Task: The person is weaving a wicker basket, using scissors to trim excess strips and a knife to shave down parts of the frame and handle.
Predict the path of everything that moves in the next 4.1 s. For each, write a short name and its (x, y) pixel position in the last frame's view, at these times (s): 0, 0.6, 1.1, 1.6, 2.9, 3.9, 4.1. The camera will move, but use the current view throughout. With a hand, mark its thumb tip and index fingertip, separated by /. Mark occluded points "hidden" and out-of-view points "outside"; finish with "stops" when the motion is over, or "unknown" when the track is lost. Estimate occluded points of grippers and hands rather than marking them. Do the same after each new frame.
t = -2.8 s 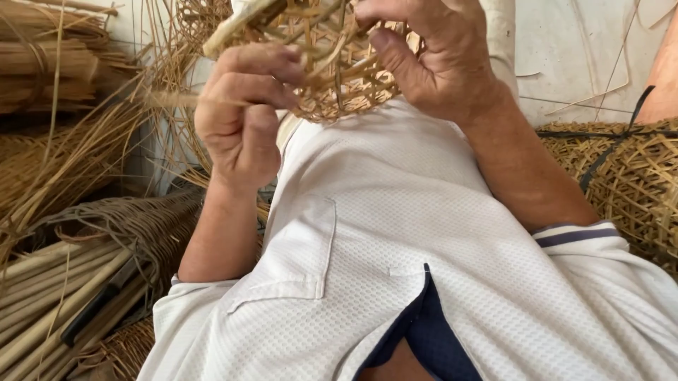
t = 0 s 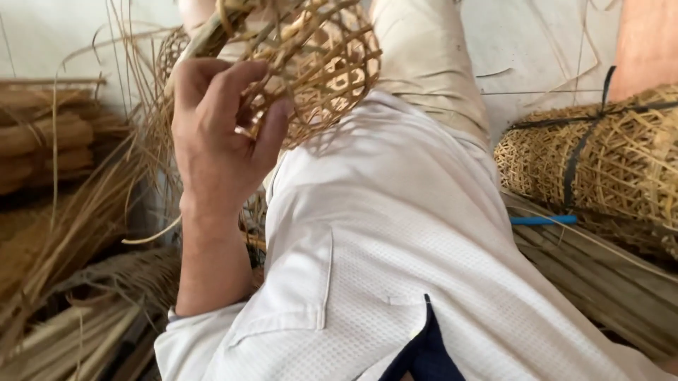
small open-weave wicker basket: (307, 64) (286, 86) (279, 82) (275, 80) (287, 77) (282, 73) (281, 70)
red-handled scissors: hidden hidden hidden (362, 77) (340, 58) (340, 62) (332, 61)
left hand: (286, 99)/(265, 67) (266, 101)/(241, 106) (251, 86)/(238, 87) (244, 70)/(233, 85) (273, 78)/(244, 89) (276, 84)/(253, 102) (280, 83)/(256, 104)

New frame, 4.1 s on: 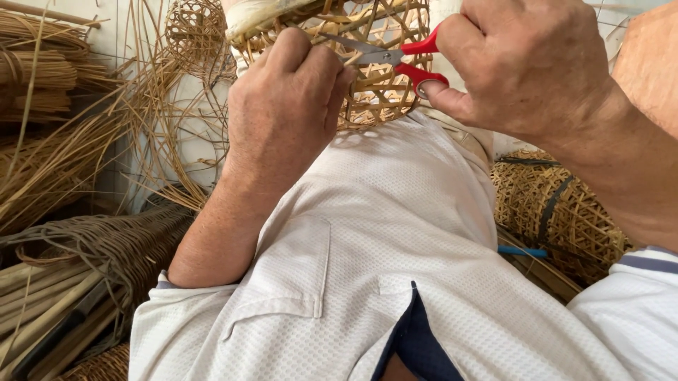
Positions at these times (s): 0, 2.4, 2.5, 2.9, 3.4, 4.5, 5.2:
small open-weave wicker basket: (355, 53) (352, 55) (351, 58) (310, 70) (319, 85) (285, 77) (297, 62)
red-handled scissors: (394, 57) outside (465, 15) (461, 76) (453, 128) (424, 118) (418, 139)
left hand: (349, 66)/(320, 82) (355, 138)/(355, 69) (340, 94)/(348, 67) (292, 98)/(290, 75) (257, 66)/(272, 43) (338, 151)/(340, 112) (348, 109)/(336, 111)
right hand: (426, 75)/(472, 50) outside unknown

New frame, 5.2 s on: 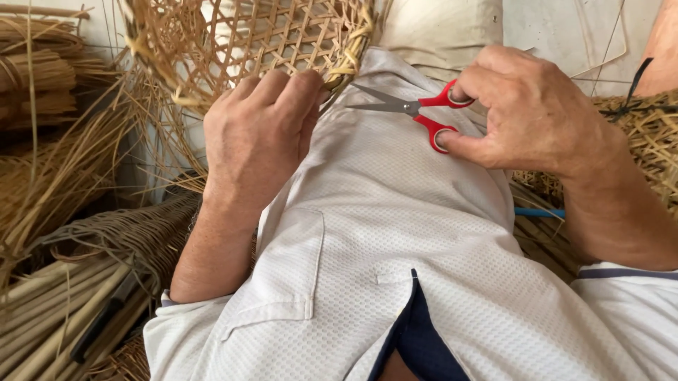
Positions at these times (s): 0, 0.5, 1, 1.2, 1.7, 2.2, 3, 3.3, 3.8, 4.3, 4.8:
small open-weave wicker basket: (254, 37) (255, 31) (249, 30) (248, 25) (249, 30) (275, 33) (267, 39) (276, 75) (255, 86) (261, 84) (265, 78)
red-handled scissors: (413, 108) (384, 93) (360, 86) (363, 85) (365, 96) (380, 103) (464, 92) (450, 91) (449, 97) (429, 117) (429, 117)
left hand: (323, 85)/(309, 90) (332, 87)/(319, 86) (333, 73)/(316, 97) (350, 74)/(331, 64) (336, 83)/(328, 98) (265, 36)/(252, 63) (327, 135)/(315, 108) (219, 90)/(227, 57) (194, 56)/(213, 27) (209, 61)/(191, 15) (202, 45)/(172, 29)
right hand: (444, 134)/(454, 100) (407, 125)/(439, 92) (380, 128)/(424, 86) (383, 129)/(427, 90) (386, 135)/(426, 88) (411, 119)/(441, 110) (480, 117)/(502, 116) (473, 115)/(495, 95) (463, 106)/(477, 95) (285, 36)/(296, 52) (298, 23)/(310, 45)

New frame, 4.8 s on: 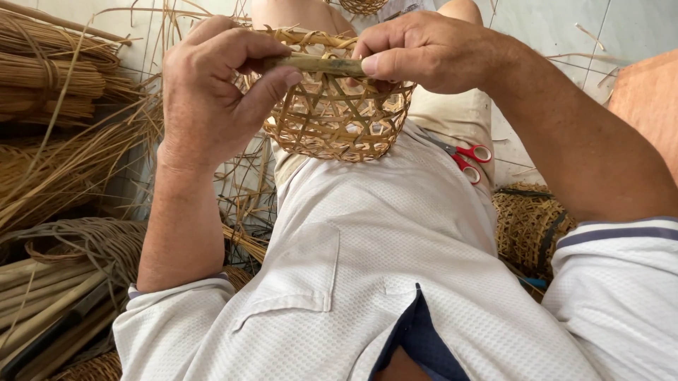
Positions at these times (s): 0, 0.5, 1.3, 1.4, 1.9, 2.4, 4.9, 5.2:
small open-weave wicker basket: (334, 101) (337, 103) (310, 89) (305, 87) (336, 108) (326, 117) (267, 124) (267, 124)
black-handled knife: (70, 310) (70, 310) (70, 310) (70, 310) (70, 310) hidden (289, 6) (378, 2)
left hand: (303, 66)/(282, 52) (318, 51)/(304, 46) (384, 147)/(363, 132) (403, 143)/(379, 129) (333, 103)/(335, 81) (340, 118)/(314, 108) unknown
right hand: (367, 68)/(368, 86) (369, 65)/(363, 82) (354, 81)/(354, 94) (347, 81)/(349, 95) (369, 93)/(332, 93) (362, 113)/(341, 111) (372, 23)/(300, 20) (365, 19)/(342, 9)

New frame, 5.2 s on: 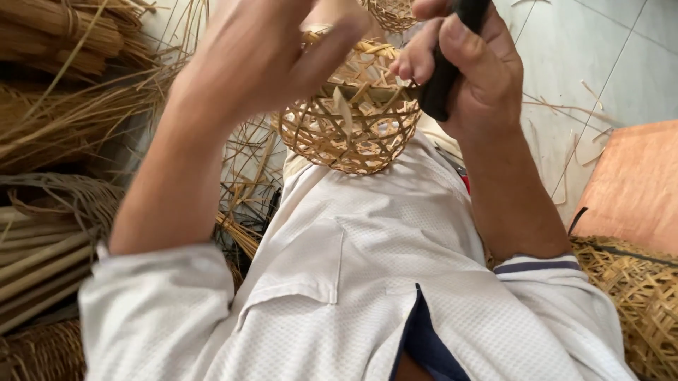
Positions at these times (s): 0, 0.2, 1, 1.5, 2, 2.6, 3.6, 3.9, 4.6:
small open-weave wicker basket: (350, 109) (373, 81) (372, 111) (392, 60) (394, 51) (384, 23) (405, 48) (400, 47) (416, 50)
black-handled knife: (468, 11) outside (568, 112) (547, 124) (505, 76) (388, 21) (403, 92) (401, 96) (436, 113)
right hand: (450, 24)/(423, 12) outside (519, 155)/(526, 99) (555, 162)/(537, 106) (506, 113)/(494, 58) (392, 73)/(388, 0) (407, 137)/(407, 77) (407, 142)/(406, 82) (427, 150)/(463, 103)

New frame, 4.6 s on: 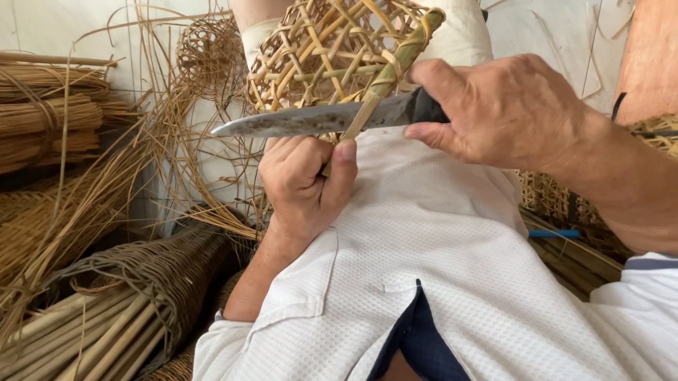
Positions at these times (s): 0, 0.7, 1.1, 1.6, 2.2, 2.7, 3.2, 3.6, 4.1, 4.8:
small open-weave wicker basket: (339, 61) (368, 73) (322, 103) (393, 50) (337, 58) (352, 44) (384, 82) (323, 75) (396, 84) (369, 91)
black-handled knife: (392, 111) outside (347, 83) (332, 88) (83, 352) (87, 351) (94, 350) (104, 348) stops
left hand: (341, 144)/(321, 180) (306, 180)/(308, 204) (242, 203)/(231, 186) (312, 101)/(302, 92) (82, 354)/(57, 372) (149, 313)/(141, 322) (300, 183)/(189, 75) (274, 159)/(211, 102) (281, 119)/outside (280, 110)/(261, 21)
right hand: (404, 141)/(425, 75) (501, 63)/outside (388, 94)/(367, 23) outside/(421, 12) (421, 63)/(400, 33) outside outside (444, 100)/outside (486, 38)/outside (484, 16)/outside

